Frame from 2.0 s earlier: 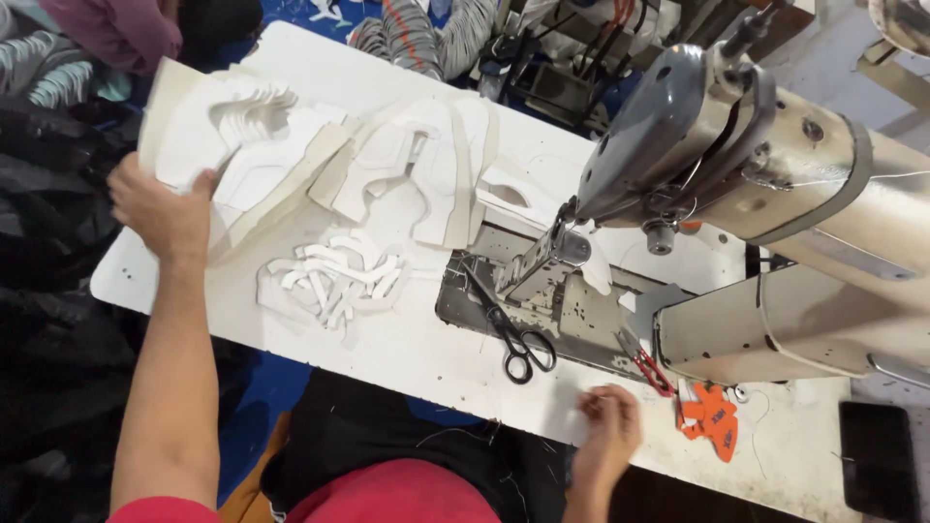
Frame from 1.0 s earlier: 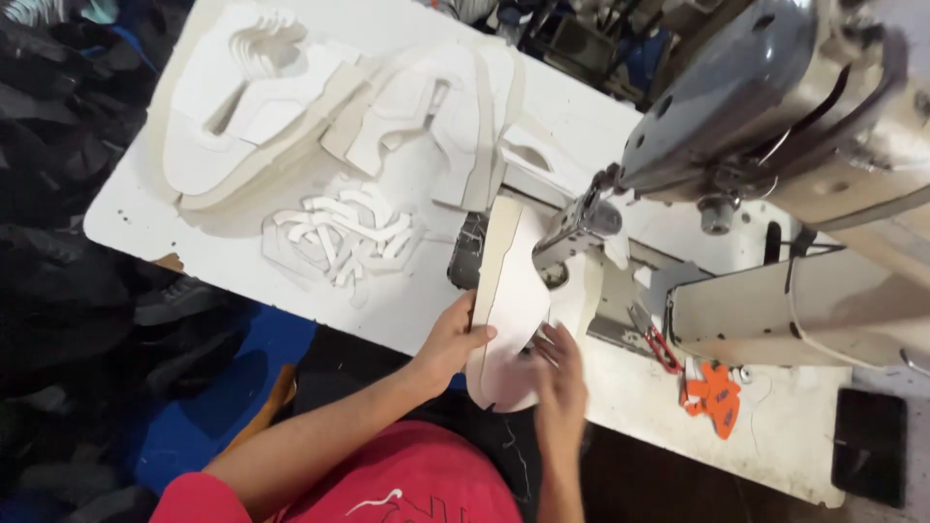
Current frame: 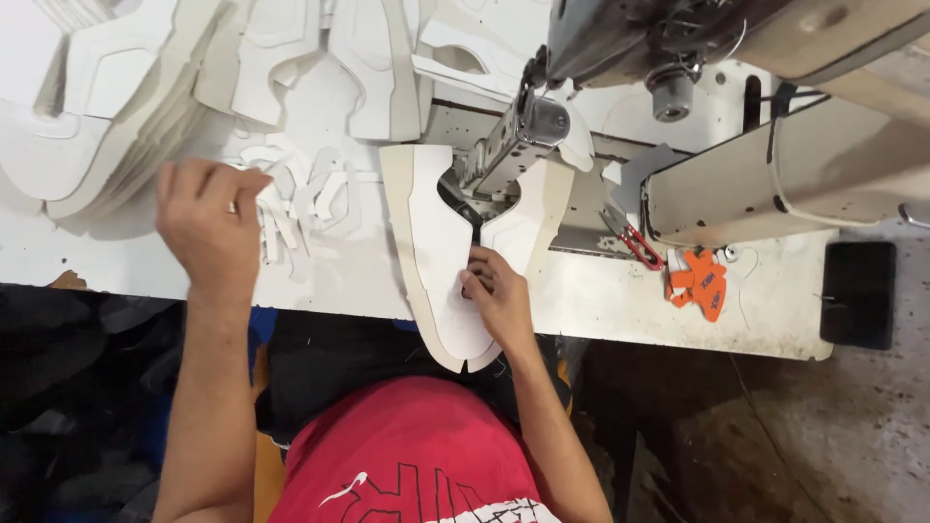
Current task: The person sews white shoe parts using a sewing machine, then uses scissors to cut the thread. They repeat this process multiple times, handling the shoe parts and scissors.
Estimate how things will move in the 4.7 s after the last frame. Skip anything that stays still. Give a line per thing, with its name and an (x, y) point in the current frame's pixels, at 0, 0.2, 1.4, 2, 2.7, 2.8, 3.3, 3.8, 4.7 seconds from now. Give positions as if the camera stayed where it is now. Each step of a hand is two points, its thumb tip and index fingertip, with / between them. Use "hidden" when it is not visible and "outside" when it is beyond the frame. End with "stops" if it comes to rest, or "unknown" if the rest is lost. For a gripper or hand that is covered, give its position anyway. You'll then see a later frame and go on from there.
white shoe upper: (465, 254) (465, 254) (463, 252) (463, 252) (502, 247) (503, 243) (502, 153) (497, 134) (495, 175)
small white curved strip: (267, 196) (253, 150) (446, 249) (462, 252) (492, 265) (491, 251) (496, 157) (484, 124) (507, 145)
left hand: (269, 175)/(254, 180) (262, 172)/(240, 153) (446, 271)/(440, 259) (449, 251)/(444, 230) (524, 227)/(508, 184) (533, 215)/(526, 156) (539, 136)/(545, 89) (527, 116)/(549, 81) (534, 126)/(509, 87)
right hand: (463, 273)/(467, 250) (464, 273)/(467, 251) (447, 291)/(463, 253) (457, 307)/(482, 262) (525, 262)/(518, 253) (520, 252)/(510, 251) (527, 167)/(507, 176) (512, 136)/(490, 140) (555, 133)/(531, 160)

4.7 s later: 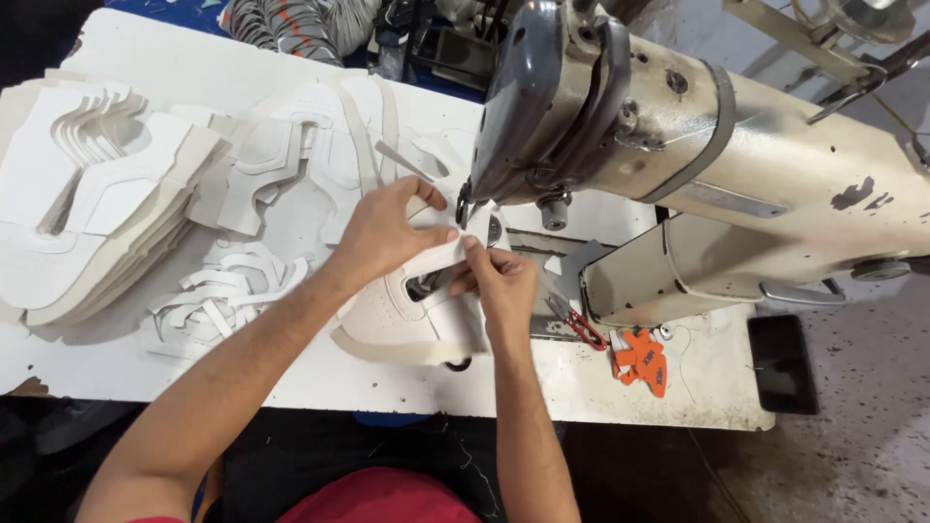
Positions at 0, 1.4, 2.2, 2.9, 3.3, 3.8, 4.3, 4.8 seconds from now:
white shoe upper: (429, 157) (378, 178) (275, 118) (287, 152) stops
white shoe upper: (429, 276) (472, 280) (472, 280) (493, 276) (494, 266) (491, 243) (433, 229) (440, 234)
small white curved strip: (440, 251) (465, 249) (465, 249) (476, 247) (476, 240) hidden hidden hidden
black scissors: (456, 359) (442, 397) (413, 331) (466, 360) stops
left hand: (453, 238)/(433, 211) (405, 232)/(403, 235) (344, 200)/(307, 156) (467, 256)/(456, 222) (464, 244)/(451, 201) (464, 239)/(449, 184) (447, 306)/(435, 253) (415, 252)/(409, 226)
right hand: (472, 241)/(458, 262) (444, 401)/(443, 395) (435, 355)/(433, 350) (506, 329)/(544, 280) (507, 312)/(546, 257) (520, 283)/(553, 233) (696, 324)/(741, 290) (699, 317)/(752, 283)

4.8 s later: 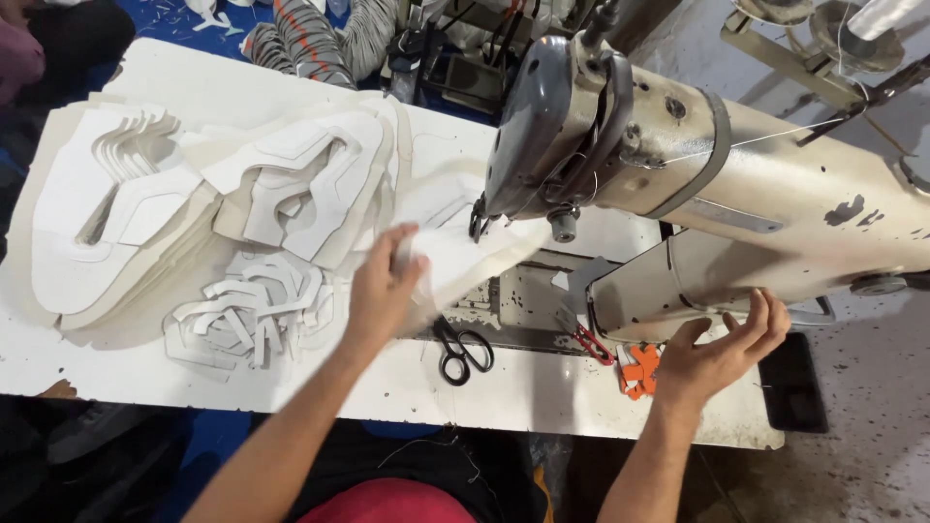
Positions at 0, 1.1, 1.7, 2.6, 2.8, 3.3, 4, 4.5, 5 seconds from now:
white shoe upper: (450, 240) (478, 256) (473, 241) (477, 238) (485, 234) (462, 212) (444, 211) stops
white shoe upper: hidden (117, 204) (117, 204) (117, 204) (117, 204) (117, 204) (126, 225) (440, 335) (443, 350)
left hand: (426, 256)/(421, 232) (477, 258)/(463, 224) (474, 278)/(449, 229) (451, 221)/(457, 212) (457, 197)/(467, 196) (199, 196)/(139, 171) (103, 258)/(61, 223) (401, 369)/(402, 343) (295, 307)/(294, 293)
right hand: (705, 326)/(756, 292) (512, 276)/(505, 272) (495, 271)/(488, 272) (488, 250)/(518, 222) (495, 255)/(526, 222) (526, 232)/(522, 215) (454, 356)/(440, 345) (540, 378)/(551, 355) (435, 370)/(442, 346)

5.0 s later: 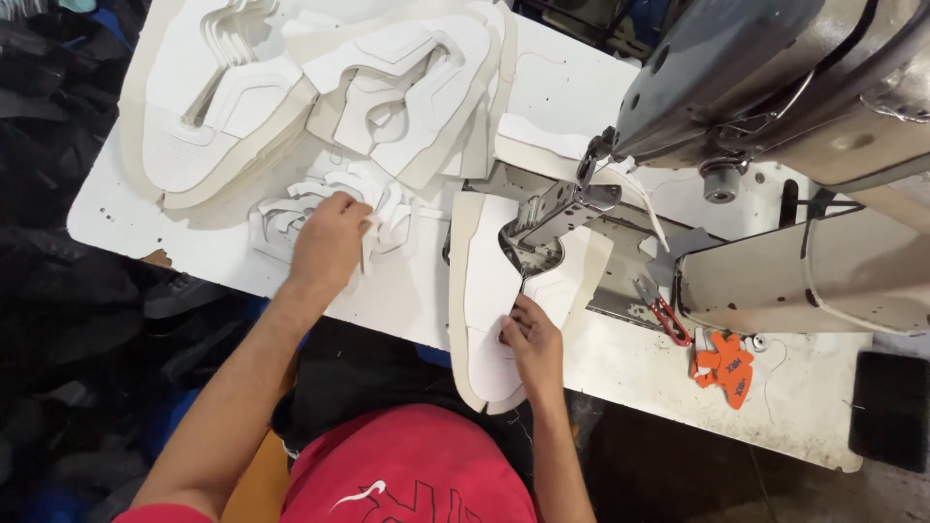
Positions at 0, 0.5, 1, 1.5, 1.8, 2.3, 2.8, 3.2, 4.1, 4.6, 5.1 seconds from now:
white shoe upper: (511, 298) (506, 293) (505, 296) (509, 297) (507, 299) (509, 298) (530, 283) (534, 242) (532, 208) (529, 228) (541, 236)
small white curved strip: (366, 237) (449, 288) (486, 290) (492, 285) (502, 294) (507, 300) (530, 292) (547, 245) (548, 199) (572, 209) (580, 203)
left hand: (372, 226)/(372, 210) (463, 309)/(461, 305) (485, 302)/(481, 294) (475, 291)/(459, 266) (470, 292)/(468, 274) (490, 290)/(492, 281) (569, 261)/(566, 212) (581, 223)/(595, 194) (585, 182)/(591, 143) (588, 199)/(573, 169) (591, 182)/(576, 150)
right hand: (503, 318)/(512, 293) (509, 317)/(507, 291) (504, 320)/(503, 291) (484, 328)/(507, 290) (490, 344)/(517, 300) (489, 350)/(519, 313) (552, 292)/(541, 286) (565, 250)/(546, 254) (575, 210)/(559, 212) (599, 205)/(574, 219) (622, 198)/(582, 227)

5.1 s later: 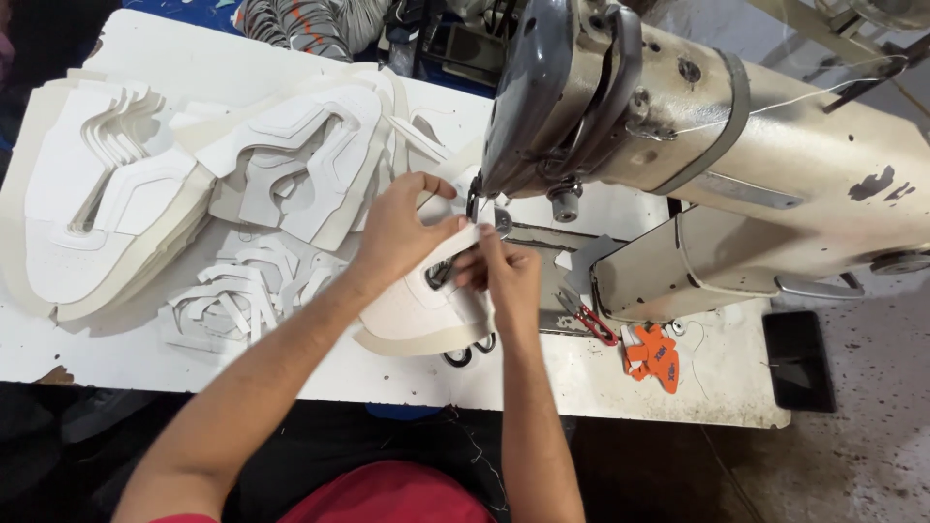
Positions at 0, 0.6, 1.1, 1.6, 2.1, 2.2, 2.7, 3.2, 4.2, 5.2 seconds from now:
white shoe upper: (418, 141) (418, 141) (370, 201) (299, 116) (287, 169) (288, 168) (309, 128) (289, 133) stops
white shoe upper: (439, 273) (488, 271) (482, 273) (482, 273) (482, 273) (482, 273) (482, 273) (488, 274) (494, 247) (437, 206)
small white curved strip: (459, 240) (480, 242) (472, 248) (472, 248) (472, 248) (472, 248) (472, 248) (476, 251) (475, 230) hidden
black scissors: (465, 349) (458, 365) (451, 379) (427, 361) (389, 316) (392, 311) (414, 329) (447, 327) stops
left hand: (461, 221)/(444, 196) (467, 248)/(447, 212) (399, 179)/(375, 175) (363, 193)/(341, 174) (356, 202)/(331, 180) (355, 201)/(333, 183) (340, 174)/(313, 147) (476, 234)/(427, 175) (464, 238)/(450, 195) (457, 250)/(429, 197)
right hand: (494, 229)/(469, 259) (470, 355)/(473, 334) (457, 383)/(464, 350) (424, 381)/(433, 367) (389, 325)/(408, 306) (391, 324)/(411, 304) (410, 349)/(430, 327) (582, 303)/(588, 265) (519, 288)/(556, 239) (726, 287)/(792, 270)

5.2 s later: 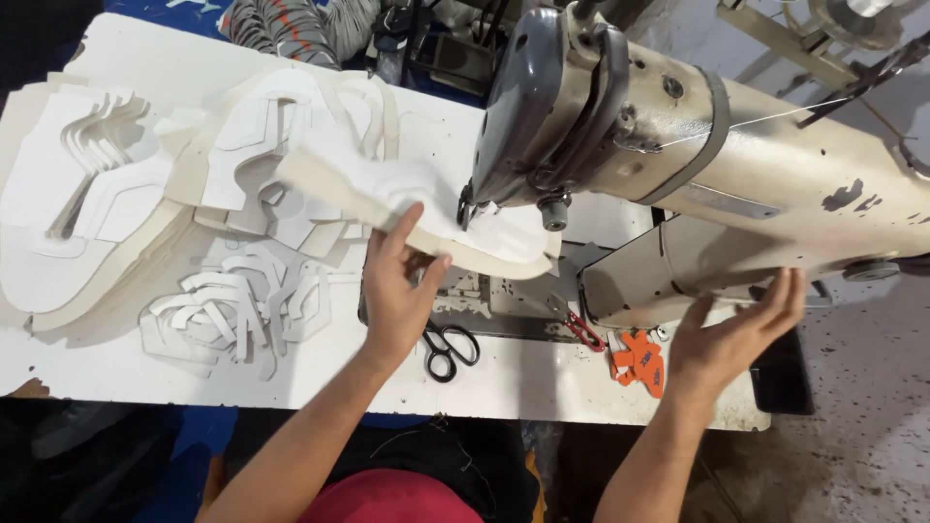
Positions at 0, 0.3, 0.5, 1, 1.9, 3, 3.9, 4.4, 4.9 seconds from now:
white shoe upper: (429, 211) (433, 220) (433, 220) (446, 261) (464, 243) (463, 234) (478, 231) (460, 190) (460, 190)
left hand: (449, 255)/(421, 202) (425, 275)/(419, 235) (406, 225)/(405, 203) (426, 277)/(417, 252) (453, 252)/(449, 222) (454, 268)/(435, 228) (443, 192)/(457, 187) (399, 199)/(397, 187) (451, 233)/(442, 205)
right hand: (718, 292)/(783, 276) (701, 293)/(761, 277) (702, 295)/(761, 275) (674, 301)/(738, 277) (492, 269)/(486, 269) (477, 251)/(516, 210) (485, 256)/(514, 226) (840, 253)/(832, 246) (899, 256)/(881, 250)

